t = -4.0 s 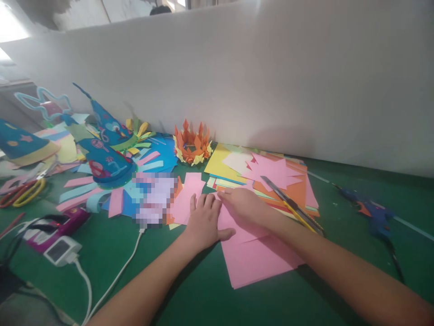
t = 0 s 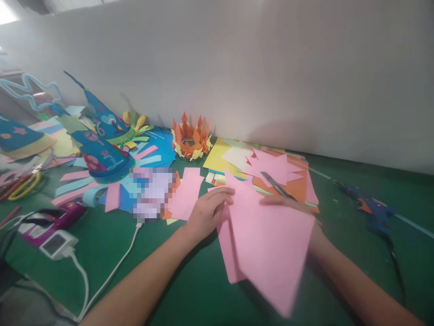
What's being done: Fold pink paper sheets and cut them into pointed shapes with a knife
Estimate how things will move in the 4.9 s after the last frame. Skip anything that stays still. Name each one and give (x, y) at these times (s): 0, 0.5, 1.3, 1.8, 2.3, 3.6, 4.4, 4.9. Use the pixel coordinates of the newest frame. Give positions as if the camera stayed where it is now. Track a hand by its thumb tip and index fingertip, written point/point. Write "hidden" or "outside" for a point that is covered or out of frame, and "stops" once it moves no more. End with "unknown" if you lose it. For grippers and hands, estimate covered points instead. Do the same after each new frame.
pink paper sheet: (266, 240) (236, 233) (231, 211) (235, 209) (235, 208) (236, 210) (238, 209) (239, 207)
left hand: (223, 199)/(233, 206) (228, 211)/(234, 214) (224, 215)/(228, 211) (223, 219)/(234, 225) (218, 216)/(234, 225) (217, 216)/(234, 226) (225, 220)/(239, 228) (232, 227)/(243, 229)

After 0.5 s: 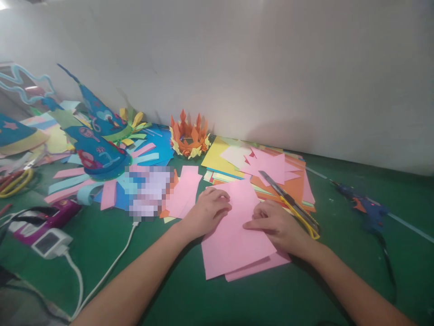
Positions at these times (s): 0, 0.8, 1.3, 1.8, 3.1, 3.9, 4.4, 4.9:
pink paper sheet: (234, 231) (230, 210) (234, 207) (233, 207) (235, 208) stops
left hand: (227, 210)/(232, 212) (222, 213)/(226, 209) (221, 218)/(232, 223) (216, 215)/(232, 224) (216, 215)/(232, 224) (223, 218)/(237, 226) (230, 225)/(241, 228) (229, 225)/(239, 228)
right hand: (256, 221)/(244, 228) (244, 217)/(261, 224) (246, 219)/(238, 208) (246, 221)/(236, 217) (265, 231)/(242, 227) (262, 231)/(244, 229) (252, 239)/(235, 232) (260, 237)/(247, 239)

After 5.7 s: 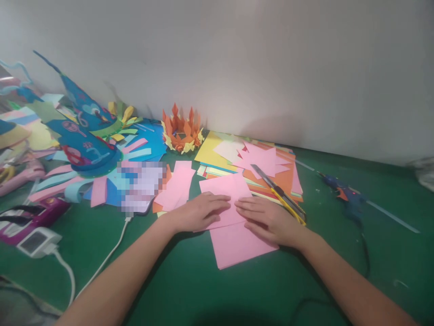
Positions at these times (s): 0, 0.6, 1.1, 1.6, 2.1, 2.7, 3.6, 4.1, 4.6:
left hand: (220, 217)/(233, 210) (223, 220)/(235, 212) (223, 222)/(234, 218) (223, 225)/(233, 218) (224, 225)/(233, 218) (220, 213)/(230, 213) (219, 210)/(228, 212) (224, 232)/(229, 207) (223, 230)/(226, 209)
right hand: (247, 222)/(235, 211) (245, 223)/(235, 213) (246, 226)/(234, 218) (240, 232)/(231, 227) (255, 222)/(246, 222) (239, 235)/(227, 230) (197, 250)/(188, 243) (272, 195)/(267, 183) (276, 196)/(269, 181)

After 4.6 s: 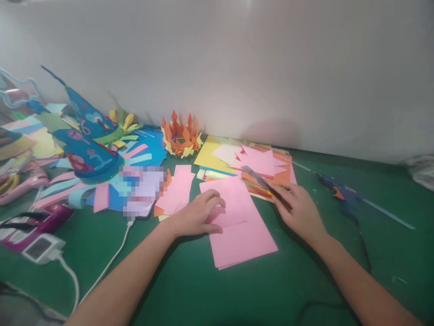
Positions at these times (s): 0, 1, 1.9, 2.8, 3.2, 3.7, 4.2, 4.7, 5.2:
yellow utility knife: (271, 190) (264, 212) (264, 217) (259, 219) (257, 220) (250, 223) (239, 226) (227, 234) (262, 224)
left hand: (223, 231)/(226, 211) (217, 207)/(223, 213) (219, 208)/(227, 211) (219, 207)/(228, 210) (218, 208)/(227, 211) (218, 208)/(227, 210) (217, 207)/(226, 210) (218, 207)/(227, 211) (220, 226)/(228, 204)
right hand: (274, 197)/(266, 182) (265, 214)/(247, 213) (265, 220)/(249, 217) (259, 223)/(243, 221) (256, 222)/(243, 223) (245, 228)/(233, 224) (234, 232)/(224, 228) (226, 238)/(213, 233) (268, 218)/(254, 221)

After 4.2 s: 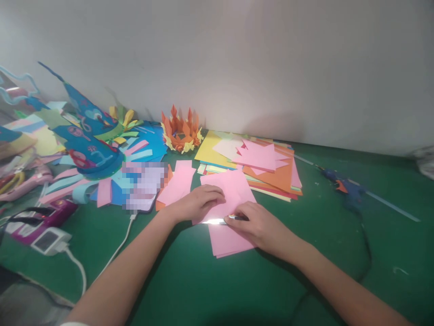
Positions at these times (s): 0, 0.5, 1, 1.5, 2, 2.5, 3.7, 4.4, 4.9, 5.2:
pink paper sheet: (229, 196) (229, 196) (228, 192) (226, 194) (229, 193) (262, 157) stops
pink paper sheet: (230, 240) (230, 240) (230, 240) (230, 240) (230, 240) (230, 240) (236, 210) (229, 210) (218, 218) (223, 221)
yellow utility knife: (239, 218) (227, 226) (262, 215) (267, 207) (267, 207) (267, 207) (267, 207) (268, 193) (283, 190) (283, 190)
left hand: (217, 201)/(227, 204) (219, 201)/(227, 205) (220, 219)/(228, 198) (221, 217)/(234, 197) (222, 218)/(225, 212) (189, 178)/(190, 174) (206, 188)/(210, 186) (198, 186)/(199, 166) (199, 187)/(198, 169) (209, 187)/(200, 172)
right hand: (235, 225)/(225, 221) (226, 231)/(214, 227) (269, 211)/(255, 214) (236, 193)/(224, 183) (245, 185)/(235, 190) (290, 164)/(279, 157) (257, 177)/(252, 178) (267, 176)/(268, 189) (251, 182)/(248, 176) (246, 186)/(253, 169)

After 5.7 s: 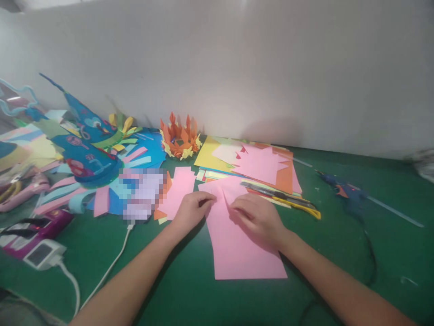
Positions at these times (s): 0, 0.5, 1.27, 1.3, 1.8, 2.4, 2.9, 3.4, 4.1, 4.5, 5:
left hand: (211, 200)/(218, 200) (212, 206)/(212, 206) (216, 240)/(211, 206) (216, 240)/(211, 206) (215, 247)/(212, 202) (214, 245)/(212, 202) (214, 248)/(212, 201) (214, 244)/(211, 201) (212, 214)/(214, 195) (212, 214)/(214, 193) (216, 218)/(215, 192)
right hand: (236, 209)/(233, 215) (223, 225)/(218, 230) (228, 239)/(215, 234) (229, 239)/(215, 234) (229, 242)/(215, 239) stops

